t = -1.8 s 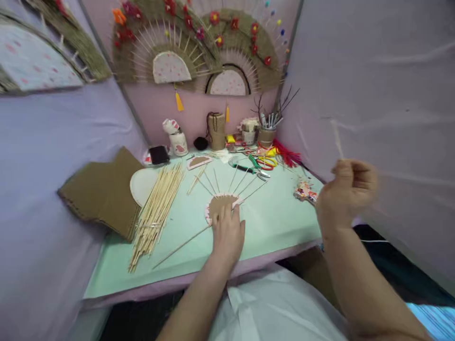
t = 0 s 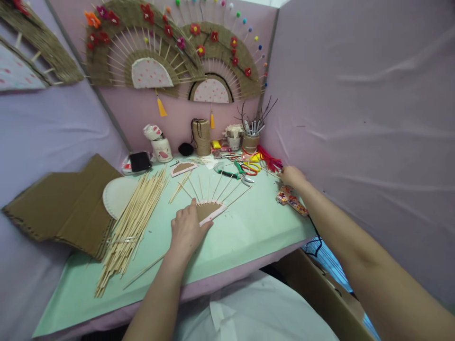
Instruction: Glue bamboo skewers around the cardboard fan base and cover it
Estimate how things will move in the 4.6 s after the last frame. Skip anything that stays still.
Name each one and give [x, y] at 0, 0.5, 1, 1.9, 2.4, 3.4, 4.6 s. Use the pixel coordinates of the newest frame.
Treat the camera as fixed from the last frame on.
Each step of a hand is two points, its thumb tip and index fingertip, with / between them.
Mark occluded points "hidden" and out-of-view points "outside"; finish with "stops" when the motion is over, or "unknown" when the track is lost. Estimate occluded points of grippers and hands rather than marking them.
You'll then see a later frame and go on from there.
cardboard fan base with skewer spokes: [209, 210] [208, 210] [213, 205] [220, 207] [215, 220] [218, 221] [213, 222]
left hand: [208, 220]/[194, 200] [206, 218]/[192, 196] [211, 213]/[200, 191] [217, 214]/[210, 191] [211, 229]/[205, 205] [214, 232]/[208, 207] [175, 194]/[175, 192]
right hand: [277, 175]/[280, 172] [268, 178]/[272, 176] [286, 196]/[290, 191] [293, 200]/[305, 190] [265, 206]/[267, 194] [249, 215]/[249, 206] [223, 241]/[220, 239]

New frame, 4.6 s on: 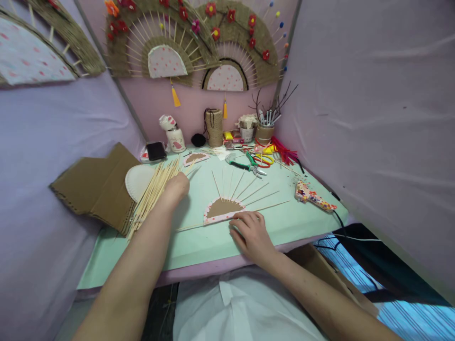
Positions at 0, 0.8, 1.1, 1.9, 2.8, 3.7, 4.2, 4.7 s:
small bunch of cut bamboo skewers: [191, 175] [161, 175] [152, 175] [152, 175] [196, 174] [190, 175] [190, 180] [186, 177]
left hand: [188, 182]/[188, 180] [181, 188]/[178, 193] [173, 187]/[174, 194] [173, 187]/[174, 194] [207, 192]/[211, 197] [203, 189]/[203, 191] [201, 185]/[201, 185] [200, 183]/[198, 182]
right hand: [233, 228]/[230, 226] [221, 239]/[219, 223] [219, 239]/[218, 221] [218, 238]/[220, 219] [215, 195]/[210, 186] [184, 178]/[188, 180] [191, 172]/[184, 164] [191, 163]/[178, 154]

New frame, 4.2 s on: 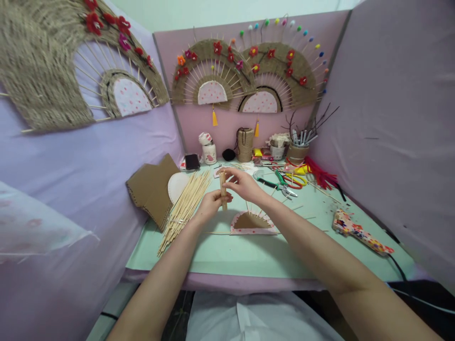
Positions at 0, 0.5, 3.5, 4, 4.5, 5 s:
floral hot glue gun: [358, 233] [358, 233] [398, 214] [291, 206] [260, 202] [253, 213]
single cut bamboo skewer: hidden hidden hidden [224, 193] [228, 203] [211, 220]
left hand: [231, 197]/[231, 196] [231, 195]/[228, 193] [220, 181]/[216, 182] [230, 192]/[220, 180] [225, 193]/[227, 195] [207, 220]/[210, 213]
right hand: [224, 183]/[218, 175] [226, 176]/[215, 167] [394, 232]/[383, 234] [284, 218]/[301, 227] [251, 207]/[267, 216] [249, 220]/[266, 229]

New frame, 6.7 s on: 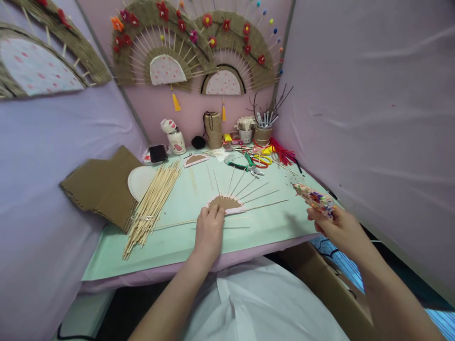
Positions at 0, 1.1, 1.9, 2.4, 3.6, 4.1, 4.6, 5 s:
cardboard fan base with skewer spokes: [225, 205] [236, 207] [238, 198] [236, 199] [232, 203] stops
floral hot glue gun: [315, 199] [320, 200] [321, 199] [320, 198] [224, 193] [220, 196] stops
single cut bamboo skewer: [221, 227] [226, 201] [226, 190] [224, 191] [198, 187] stops
left hand: [220, 217]/[225, 209] [231, 215]/[231, 200] [234, 207]/[231, 194] [232, 207]/[229, 194] [192, 175]/[182, 169] [190, 180]/[182, 175] stops
right hand: [308, 210]/[311, 218] [310, 210]/[316, 220] [312, 209]/[315, 218] [310, 208]/[314, 217] [222, 196]/[238, 205] [217, 198]/[235, 207] stops

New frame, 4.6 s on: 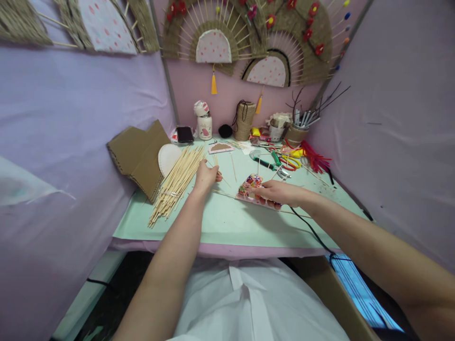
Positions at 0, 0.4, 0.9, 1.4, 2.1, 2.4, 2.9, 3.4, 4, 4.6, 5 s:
floral hot glue gun: [254, 188] [254, 188] [255, 189] [256, 188] [263, 181] [306, 181] [356, 208] [341, 203] [349, 206] stops
single cut bamboo skewer: [221, 176] [221, 177] [221, 177] [220, 177] [220, 176] [221, 181] [221, 173] [225, 183] [223, 188] stops
left hand: [217, 166]/[206, 159] [217, 167]/[206, 160] [218, 166]/[206, 159] [217, 167]/[206, 160] [217, 167]/[206, 159] [218, 167]/[207, 159] [224, 167]/[223, 165] [228, 168]/[227, 173] [222, 175]/[222, 180] [220, 176]/[220, 183] [220, 177]/[220, 186]
right hand: [245, 189]/[263, 201] [245, 190]/[266, 202] [245, 191]/[269, 203] [247, 191]/[271, 203] [255, 187]/[271, 197] [298, 188]/[309, 202] [353, 213]/[355, 208] [347, 201]/[349, 193] [253, 198]/[244, 195] [249, 202]/[243, 201] [249, 202]/[243, 201]

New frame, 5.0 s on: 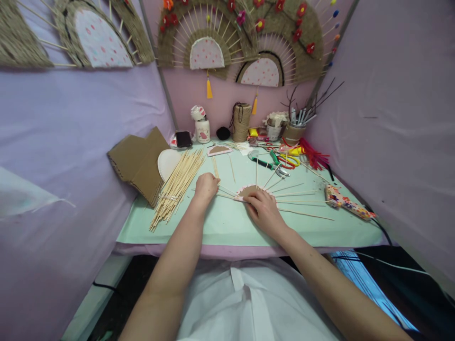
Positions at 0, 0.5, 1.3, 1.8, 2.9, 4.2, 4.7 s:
left hand: [218, 179]/[219, 188] [219, 181]/[218, 189] [218, 184]/[216, 188] [218, 186]/[215, 187] [215, 190]/[217, 188] stops

